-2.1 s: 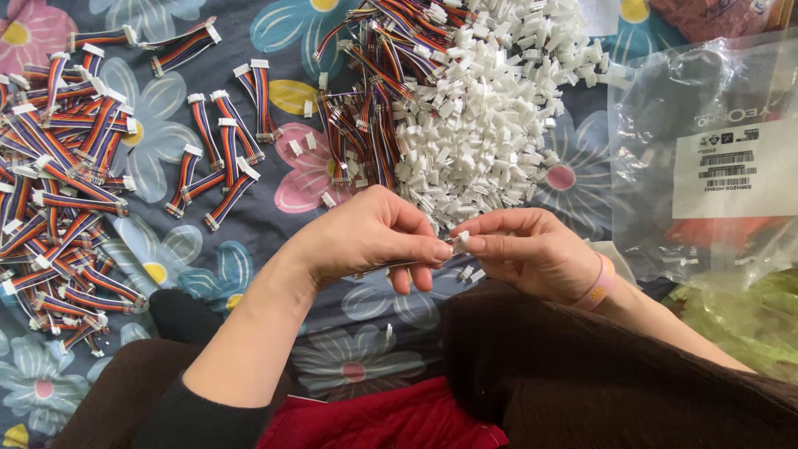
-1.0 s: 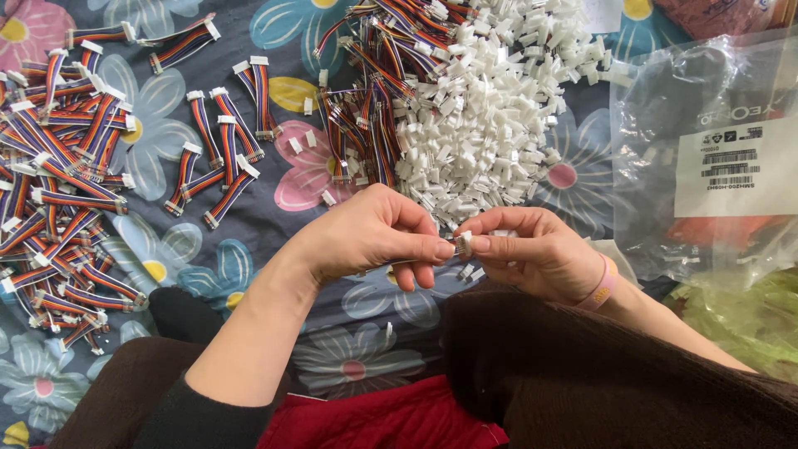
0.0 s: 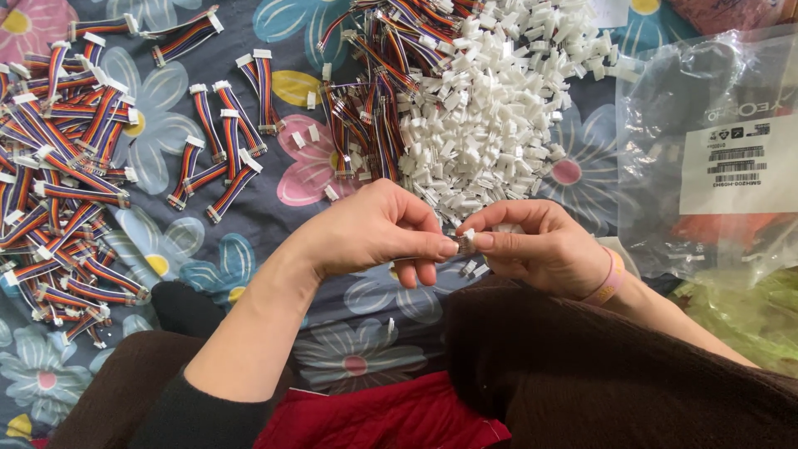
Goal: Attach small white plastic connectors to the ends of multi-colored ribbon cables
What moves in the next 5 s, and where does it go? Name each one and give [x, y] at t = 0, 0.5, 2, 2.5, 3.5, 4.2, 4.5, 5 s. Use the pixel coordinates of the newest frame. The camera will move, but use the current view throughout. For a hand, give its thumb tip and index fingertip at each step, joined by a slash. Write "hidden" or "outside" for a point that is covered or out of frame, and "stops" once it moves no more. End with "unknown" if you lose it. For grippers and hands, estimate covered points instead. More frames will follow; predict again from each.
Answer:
multi-colored ribbon cable: [411, 256] [417, 256] [437, 242] [443, 242] [456, 237] [464, 237] [392, 192] [285, 125]
small white plastic connector: [468, 236] [470, 238] [475, 227] [478, 233] [476, 229] [476, 231] [404, 174] [296, 89]
left hand: [451, 255]/[447, 264] [452, 256]/[448, 264] [457, 218]/[456, 243] [463, 228]/[458, 238] [458, 233]/[447, 262] [461, 233]/[450, 240] [350, 161]/[353, 150] [409, 338]/[412, 338]
right hand: [477, 243]/[467, 234] [475, 246]/[468, 237] [474, 230]/[471, 221] [477, 236]/[472, 227] [473, 238]/[474, 227] [471, 232]/[471, 225] [486, 202]/[484, 208] [518, 212]/[498, 219]

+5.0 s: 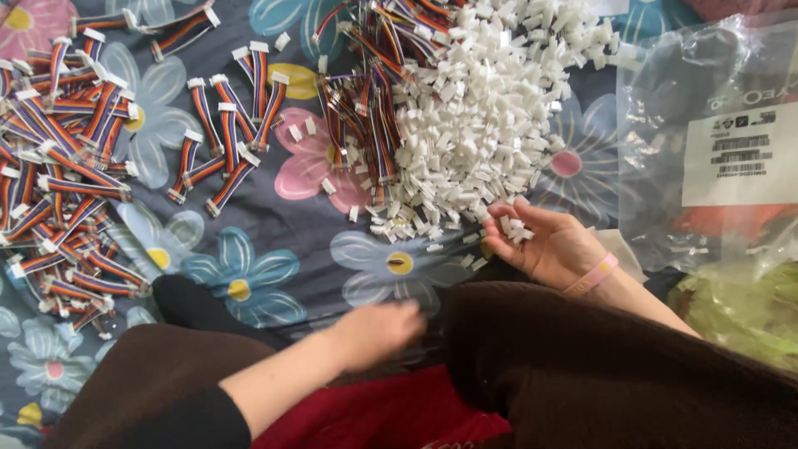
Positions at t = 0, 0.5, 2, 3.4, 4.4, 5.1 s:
multi-colored ribbon cable: hidden [491, 228] [368, 150] [447, 278] [428, 253] [416, 252]
handful of white plastic connectors: [515, 229] [540, 222] [524, 168] hidden [486, 226] [493, 237]
left hand: [405, 331]/[408, 331] [469, 257]/[479, 231] [342, 173]/[346, 159] [483, 250]/[493, 248] [447, 266]/[456, 266] [442, 266]/[452, 266]
right hand: [514, 204]/[494, 212] [535, 189]/[528, 205] [522, 125]/[498, 142] [459, 207]/[474, 245] [451, 237]/[436, 203] [454, 252]/[445, 241]

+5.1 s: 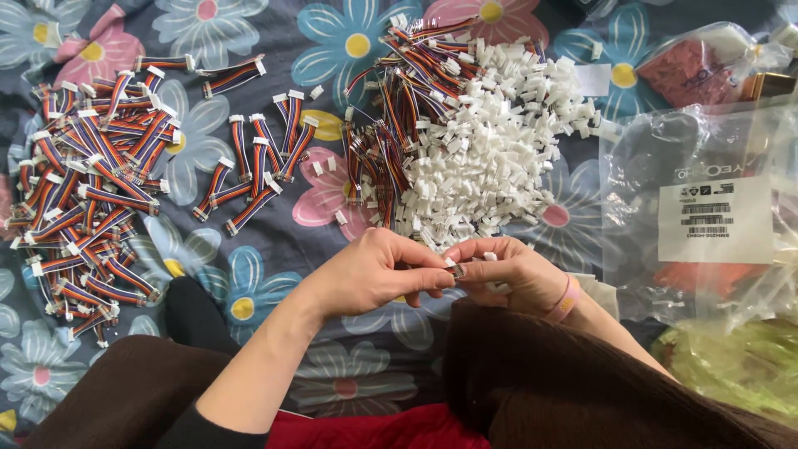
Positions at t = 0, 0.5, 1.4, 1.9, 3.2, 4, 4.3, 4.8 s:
multi-colored ribbon cable: [424, 271] [414, 281] [410, 281] [425, 262] [413, 257] [277, 182] stops
multi-colored ribbon cable: hidden hidden hidden hidden hidden [437, 201] [420, 219] [430, 287]
small white plastic connector: [449, 262] [453, 260] [446, 267] [450, 253] [431, 253] [279, 152] stops
handful of white plastic connectors: [493, 264] [498, 265] [486, 255] [490, 251] [478, 252] hidden hidden hidden
left hand: [448, 281]/[456, 283] [440, 277]/[439, 286] [431, 281]/[435, 286] [447, 266]/[452, 278] [416, 256]/[421, 270] [433, 241]/[420, 239] [447, 236]/[456, 229] [458, 258]/[468, 258]
right hand: [457, 275]/[449, 265] [461, 268]/[456, 260] [451, 274]/[451, 264] [453, 262]/[454, 251] [441, 260]/[444, 253] [442, 237]/[436, 243] [440, 261]/[439, 263] [455, 227]/[460, 258]

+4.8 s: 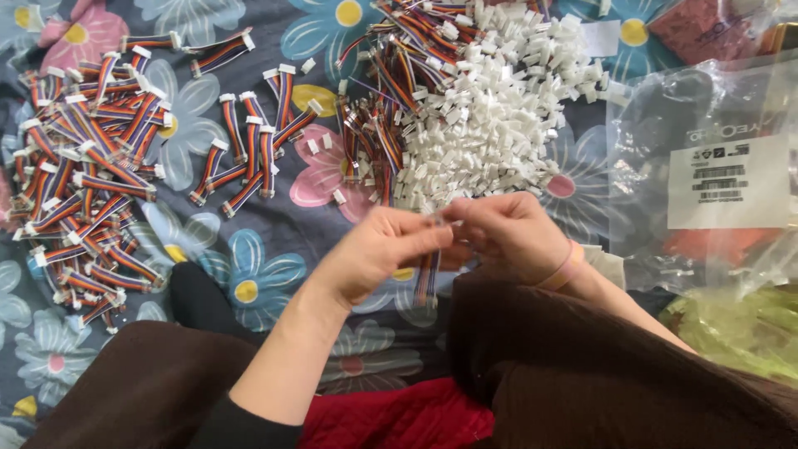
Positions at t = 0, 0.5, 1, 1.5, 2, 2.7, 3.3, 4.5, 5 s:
multi-colored ribbon cable: [429, 264] [436, 231] [423, 236] [418, 259] [426, 260] [401, 265] [403, 266] [415, 260] [420, 251]
handful of white plastic connectors: hidden hidden [492, 241] [497, 249] [501, 253] [506, 259] [506, 259] [504, 261] [488, 235]
left hand: [457, 234]/[468, 233] [460, 227]/[462, 239] [446, 219]/[449, 233] [450, 252]/[451, 262] [452, 259]/[456, 267] [435, 256]/[437, 265] [436, 258]/[439, 269] [431, 263]/[434, 267] [436, 250]/[442, 258]
right hand: [453, 201]/[460, 234] [467, 193]/[459, 206] [466, 208]/[454, 202] [455, 241]/[452, 224] [454, 245]/[443, 234] [459, 240]/[449, 232] [459, 242]/[447, 233] [457, 249]/[450, 243] [452, 245]/[448, 236]

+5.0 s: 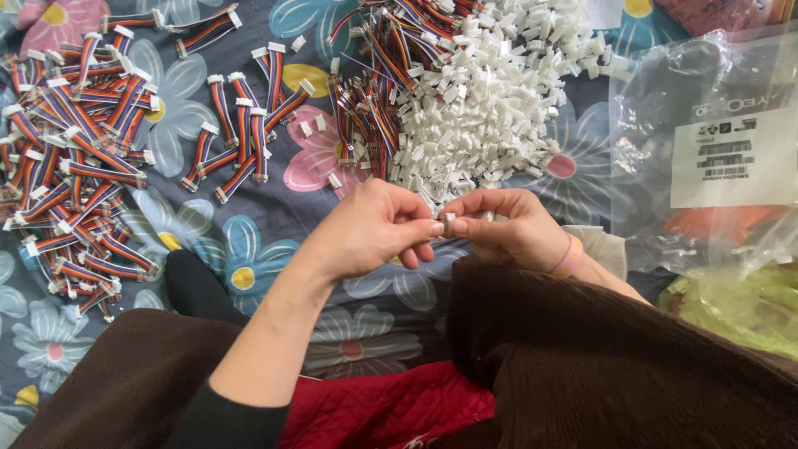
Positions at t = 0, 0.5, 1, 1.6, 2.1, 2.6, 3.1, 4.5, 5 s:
multi-colored ribbon cable: [418, 234] [419, 233] [418, 235] [428, 223] [238, 178] stops
multi-colored ribbon cable: hidden hidden hidden hidden hidden [393, 155] [428, 170] [430, 253] [431, 212]
small white plastic connector: [449, 222] [446, 213] [440, 220] [451, 215] [229, 145] stops
handful of white plastic connectors: [487, 217] [486, 212] [480, 215] hidden hidden [470, 225] hidden hidden [492, 210]
left hand: [435, 234]/[441, 242] [429, 221]/[437, 239] [434, 230]/[435, 255] [441, 222]/[438, 250] [349, 143]/[344, 144] [388, 135]/[387, 143] [453, 174]/[465, 182] [465, 212]/[470, 225] [453, 200]/[457, 204]
right hand: [451, 228]/[447, 220] [449, 224]/[449, 214] [447, 226]/[445, 217] [452, 220]/[453, 211] [461, 177]/[450, 197] [449, 184]/[425, 202] [444, 217]/[449, 224] [435, 189]/[427, 195] [490, 180]/[455, 173]

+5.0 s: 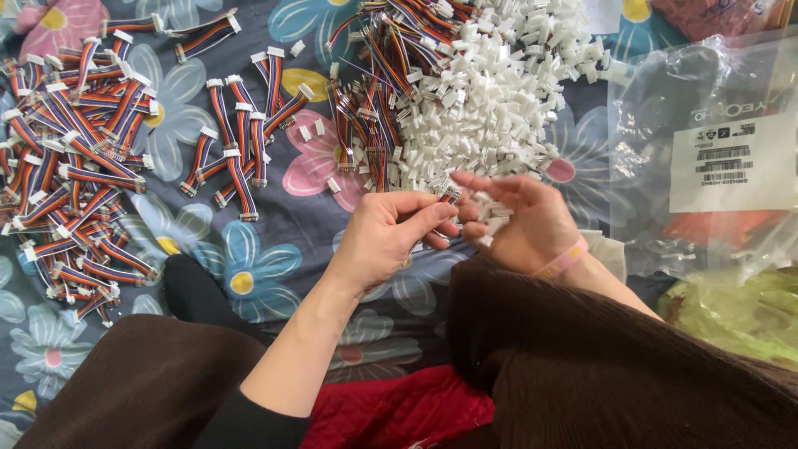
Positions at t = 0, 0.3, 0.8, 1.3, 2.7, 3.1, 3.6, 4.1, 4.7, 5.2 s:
multi-colored ribbon cable: [430, 220] [432, 222] [422, 237] [420, 229] [413, 239] [411, 233] [422, 218] [419, 219] [422, 219] [426, 211]
handful of white plastic connectors: [491, 217] [497, 221] [492, 240] hidden hidden [487, 214] [492, 209] [487, 214] [488, 213] [488, 205]
left hand: [453, 207]/[456, 211] [453, 212]/[457, 218] [448, 220]/[457, 224] [446, 230]/[450, 239] [427, 244]/[432, 247] [426, 235]/[431, 246] [423, 228]/[438, 239] [422, 216]/[431, 228] [424, 226]/[428, 251] [434, 213]/[441, 230]
right hand: [490, 187]/[454, 179] [475, 204]/[457, 190] [454, 223]/[445, 213] [452, 234]/[438, 222] [456, 229]/[449, 217] [448, 227]/[447, 215] [451, 217]/[454, 205] [444, 220]/[448, 206] [450, 222]/[451, 211] [448, 209]/[450, 198]

